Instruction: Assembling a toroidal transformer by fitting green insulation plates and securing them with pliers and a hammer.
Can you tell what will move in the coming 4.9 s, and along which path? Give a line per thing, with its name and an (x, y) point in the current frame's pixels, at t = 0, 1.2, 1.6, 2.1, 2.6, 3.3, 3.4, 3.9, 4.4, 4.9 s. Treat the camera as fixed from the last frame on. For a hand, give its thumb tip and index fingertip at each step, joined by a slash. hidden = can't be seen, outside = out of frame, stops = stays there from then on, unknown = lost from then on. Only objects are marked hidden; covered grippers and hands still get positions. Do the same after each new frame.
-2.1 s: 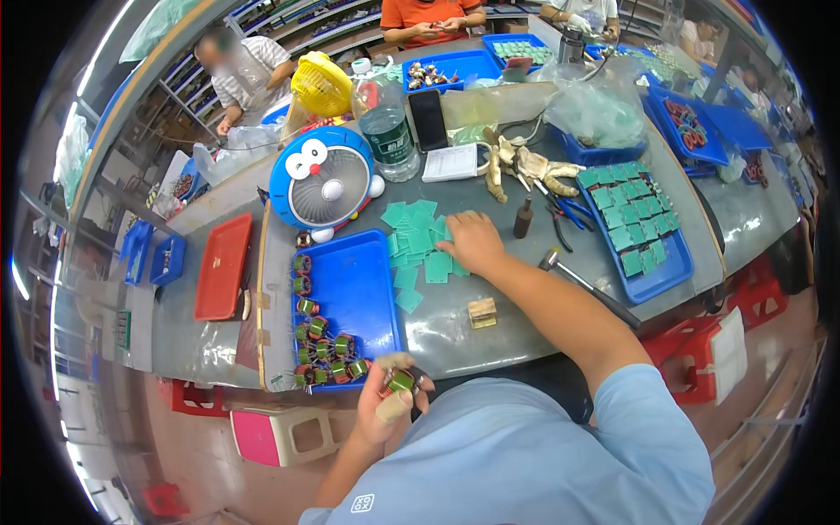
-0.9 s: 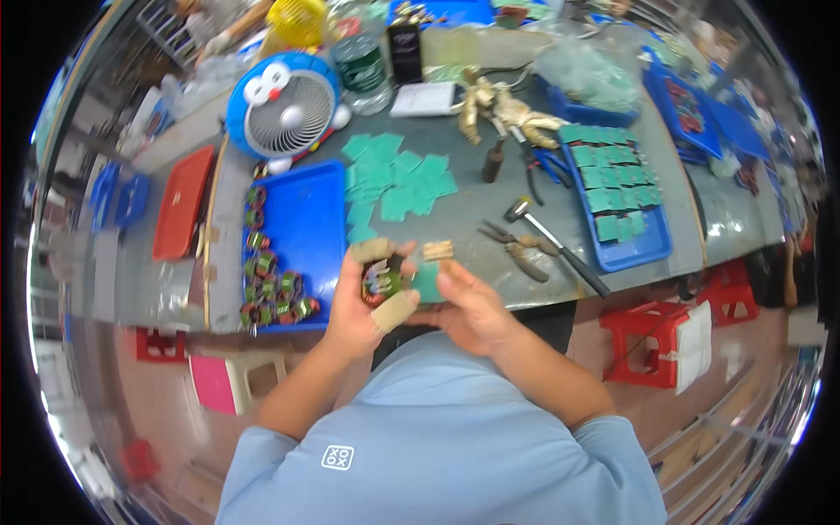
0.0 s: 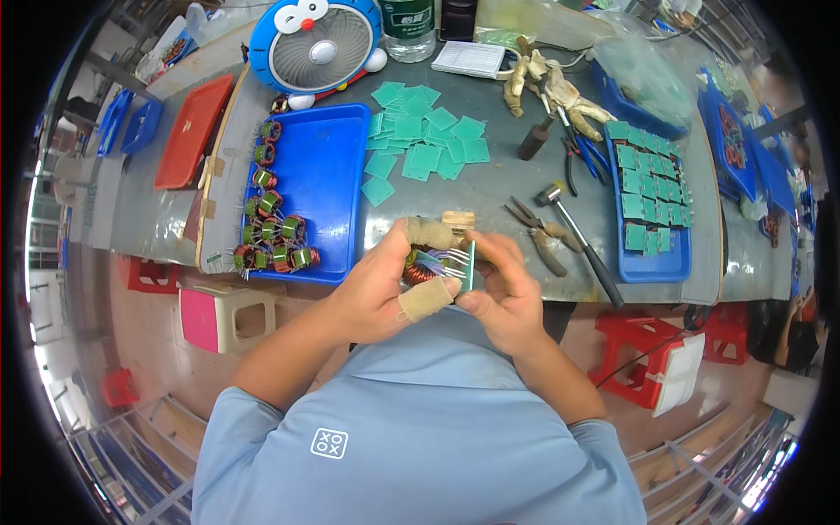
copper-wound toroidal coil: (424, 266) (433, 262) (430, 261) (434, 262) (432, 279) (438, 281) (438, 281) (442, 282) (433, 285) (436, 295)
green insulation plate: (470, 266) (474, 284) (469, 286) (473, 285) (461, 298) (475, 298) (474, 299) (474, 296) (476, 282) (471, 281)
left hand: (450, 288)/(449, 234) (455, 265)/(452, 253) (457, 266)/(454, 259) (459, 270)/(456, 257) (450, 299)/(443, 277) (458, 293)/(450, 276) (457, 294)/(449, 276) (457, 292)/(450, 272) (457, 308)/(453, 268) (447, 314)/(448, 289)
right hand: (456, 304)/(467, 234) (457, 323)/(476, 249) (450, 322)/(474, 253) (455, 322)/(476, 250) (444, 334)/(459, 263) (458, 335)/(469, 265) (458, 337)/(466, 266) (459, 331)/(468, 260) (463, 322)/(474, 248) (460, 318)/(466, 245)

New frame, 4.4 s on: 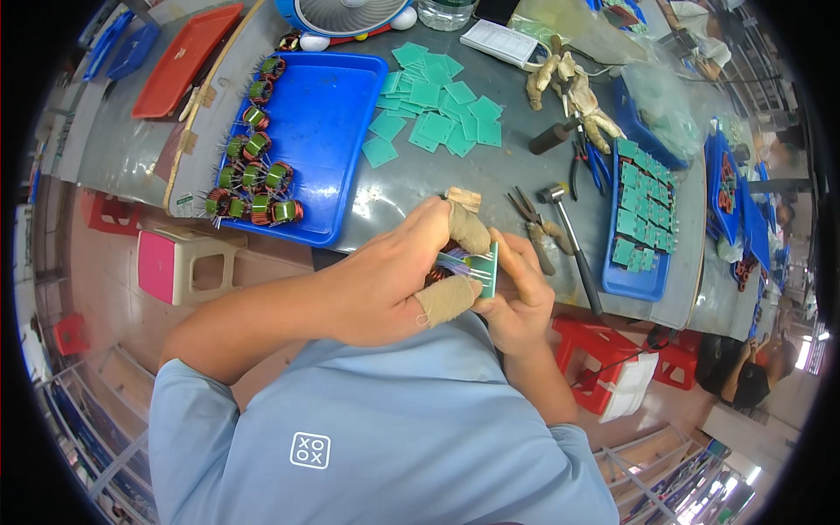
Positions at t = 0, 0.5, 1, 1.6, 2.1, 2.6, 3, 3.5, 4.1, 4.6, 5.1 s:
copper-wound toroidal coil: (446, 265) (445, 277) (442, 265) (410, 244) (418, 239) (405, 247) (416, 244) (400, 239) (420, 247) (425, 250) (421, 240)
green insulation plate: (490, 269) (483, 267) (483, 264) (438, 273) (443, 265) (436, 266) (446, 264) (428, 261) (437, 258) (443, 265) (442, 250)
left hand: (471, 294)/(470, 251) (454, 299)/(459, 272) (461, 278)/(468, 239) (426, 251)/(427, 244) (432, 246)/(431, 239) (425, 254)/(430, 245) (431, 253)/(440, 244) (414, 239)/(418, 236) (427, 239)/(429, 233) (434, 246)/(434, 241) (427, 232)/(431, 226)
right hand: (466, 309)/(487, 232) (464, 304)/(481, 228) (456, 303)/(487, 229) (423, 302)/(456, 236) (424, 295)/(458, 229) (424, 292)/(451, 230) (429, 293)/(457, 232) (418, 293)/(442, 230) (468, 282)/(502, 221) (629, 234)/(642, 235) (573, 229)/(590, 207)

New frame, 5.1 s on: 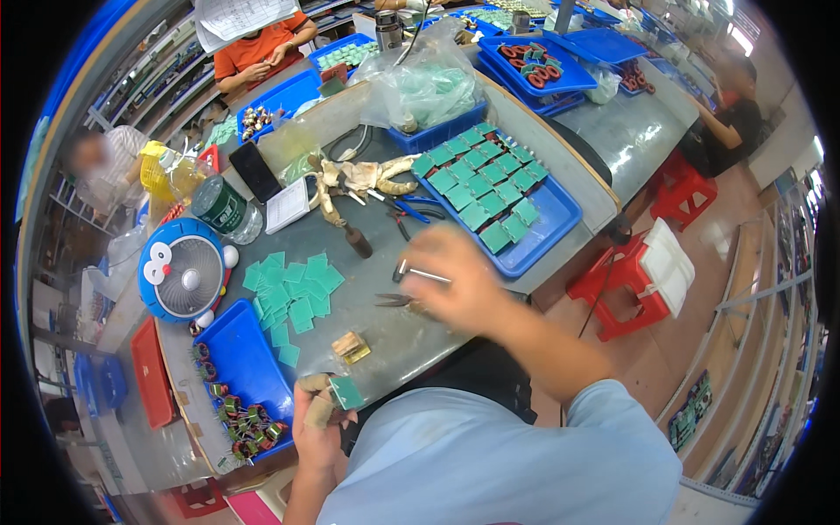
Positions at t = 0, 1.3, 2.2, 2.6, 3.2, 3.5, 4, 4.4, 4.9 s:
copper-wound toroidal coil: (328, 398) (345, 394) (326, 386) (332, 387) (327, 377) (330, 384) (330, 385) (329, 386) (322, 385)
green insulation plate: (346, 391) (365, 377) (359, 377) (360, 376) (356, 382) (358, 390) (357, 392) (356, 399) (348, 399)
left hand: (326, 392)/(328, 384) (368, 406)/(349, 371) (361, 406)/(341, 374) (372, 412)/(355, 385) (337, 384)/(336, 355) (342, 387)/(344, 371) (343, 389)/(342, 371) (340, 387)/(342, 367) (334, 391)/(337, 370)
right hand: (410, 294)/(409, 264) (377, 407)/(354, 349) (367, 406)/(346, 351) (373, 405)/(346, 353) (361, 412)/(343, 351) (362, 418)/(340, 362) (363, 418)/(339, 365) (363, 420)/(337, 371) (354, 422)/(328, 372)

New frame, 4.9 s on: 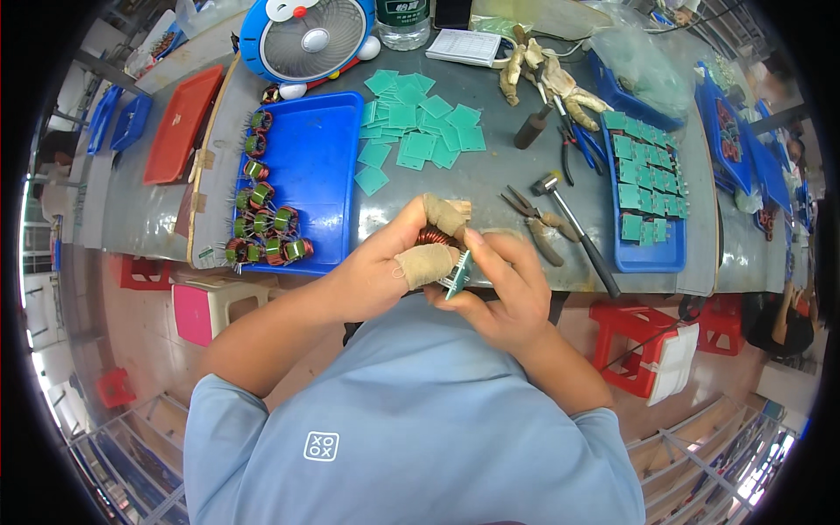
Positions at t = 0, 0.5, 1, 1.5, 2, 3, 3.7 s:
copper-wound toroidal coil: (434, 240) (424, 252) (419, 246) (409, 241) (382, 208) (350, 140) (359, 133)
green insulation plate: (458, 276) (451, 283) (447, 280) (440, 274) (406, 214) (377, 106) (371, 105)
small hammer with black handle: (580, 232) (580, 232) (580, 232) (580, 232) (580, 232) (561, 249) (452, 216)
left hand: (448, 257)/(462, 236) (439, 272)/(453, 237) (438, 260)/(449, 234) (427, 247)/(433, 216) (381, 231)/(411, 171) (332, 97)/(364, 71) (329, 90)/(366, 74)
right hand: (437, 304)/(466, 233) (430, 310)/(458, 238) (430, 307)/(455, 237) (428, 300)/(445, 230) (523, 236)/(542, 193) (490, 289)/(514, 238) (471, 268)/(490, 225)

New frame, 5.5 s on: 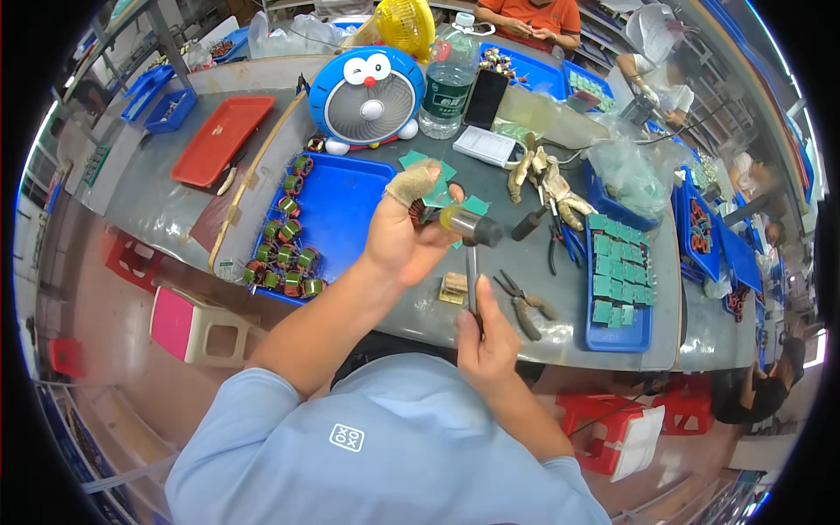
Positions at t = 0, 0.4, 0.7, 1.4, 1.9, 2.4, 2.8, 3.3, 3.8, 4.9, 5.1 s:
copper-wound toroidal coil: (425, 210) (415, 200) (403, 203) (400, 203) (405, 205) (415, 205) (404, 217) (407, 217) (407, 222) (388, 228) (381, 217)
green insulation plate: (437, 193) (421, 181) (410, 182) (413, 185) (420, 181) (416, 181) (422, 204) (422, 202) (426, 210) (409, 219) (396, 206)
small hammer with black handle: (472, 285) (510, 283) (510, 283) (496, 287) (500, 325) (516, 278) (517, 284) (507, 283) (507, 282) (545, 275) (554, 313)
left hand: (418, 173)/(427, 170) (384, 167)/(416, 163) (369, 172)/(408, 161) (370, 171)/(404, 163) (377, 164)/(418, 167) (401, 181)/(418, 164) (445, 226)/(412, 167) (449, 228)/(410, 164) (450, 237)/(421, 173) (436, 243)/(409, 186) (368, 179)/(401, 189)
right hand: (489, 337)/(520, 294) (499, 320)/(521, 283) (498, 317)/(517, 282) (483, 321)/(503, 286) (470, 318)/(481, 295) (498, 314)/(523, 279) (498, 323)/(525, 285) (493, 325)/(518, 285) (493, 323)/(516, 285) (539, 315)/(554, 276) (553, 317)/(563, 294)

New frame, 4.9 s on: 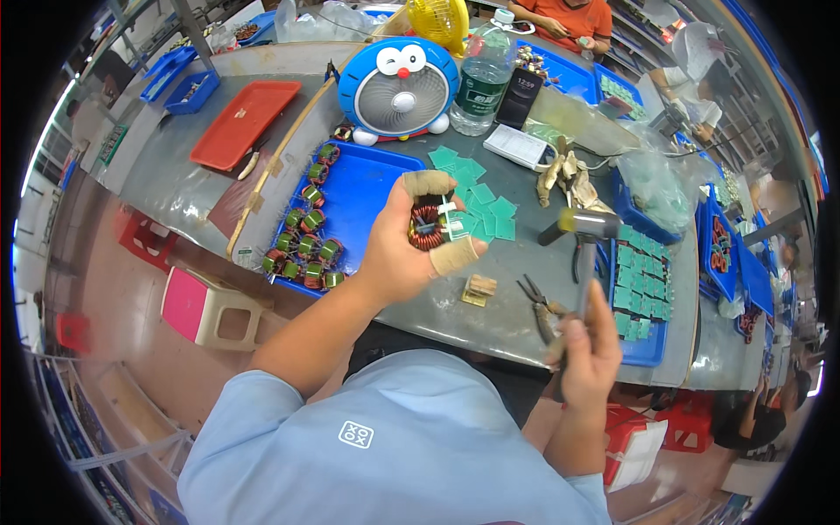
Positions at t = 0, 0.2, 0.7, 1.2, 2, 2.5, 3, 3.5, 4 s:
copper-wound toroidal coil: (427, 226) (417, 212) (427, 227) (426, 256) (421, 323) (420, 330) (368, 287) (414, 305) (446, 289)
green insulation plate: (449, 218) (434, 202) (432, 209) (441, 253) (440, 327) (435, 335) (384, 287) (431, 307) (458, 284)
small hammer with black handle: (583, 289) (579, 324) stops
needle-nose pliers with wrapped handles: (545, 308) (545, 308) (547, 303) (561, 321) (472, 340) (472, 346) (522, 358) (482, 339) (480, 314)
left hand: (475, 245)/(452, 183) (408, 172)/(440, 185) (403, 182)/(439, 198) (444, 254)/(446, 234) (431, 356)/(453, 310) (423, 346)/(440, 320) (387, 306)/(391, 277) (436, 327)/(446, 282) (457, 298)/(464, 257)
right hand: (566, 326)/(584, 288) (574, 327)/(586, 305) (534, 316)/(553, 293) (570, 319)/(550, 304) (479, 383)/(474, 349) (474, 382)/(486, 358) (522, 398)/(529, 377) (472, 373)/(478, 340) (467, 343)/(480, 308)

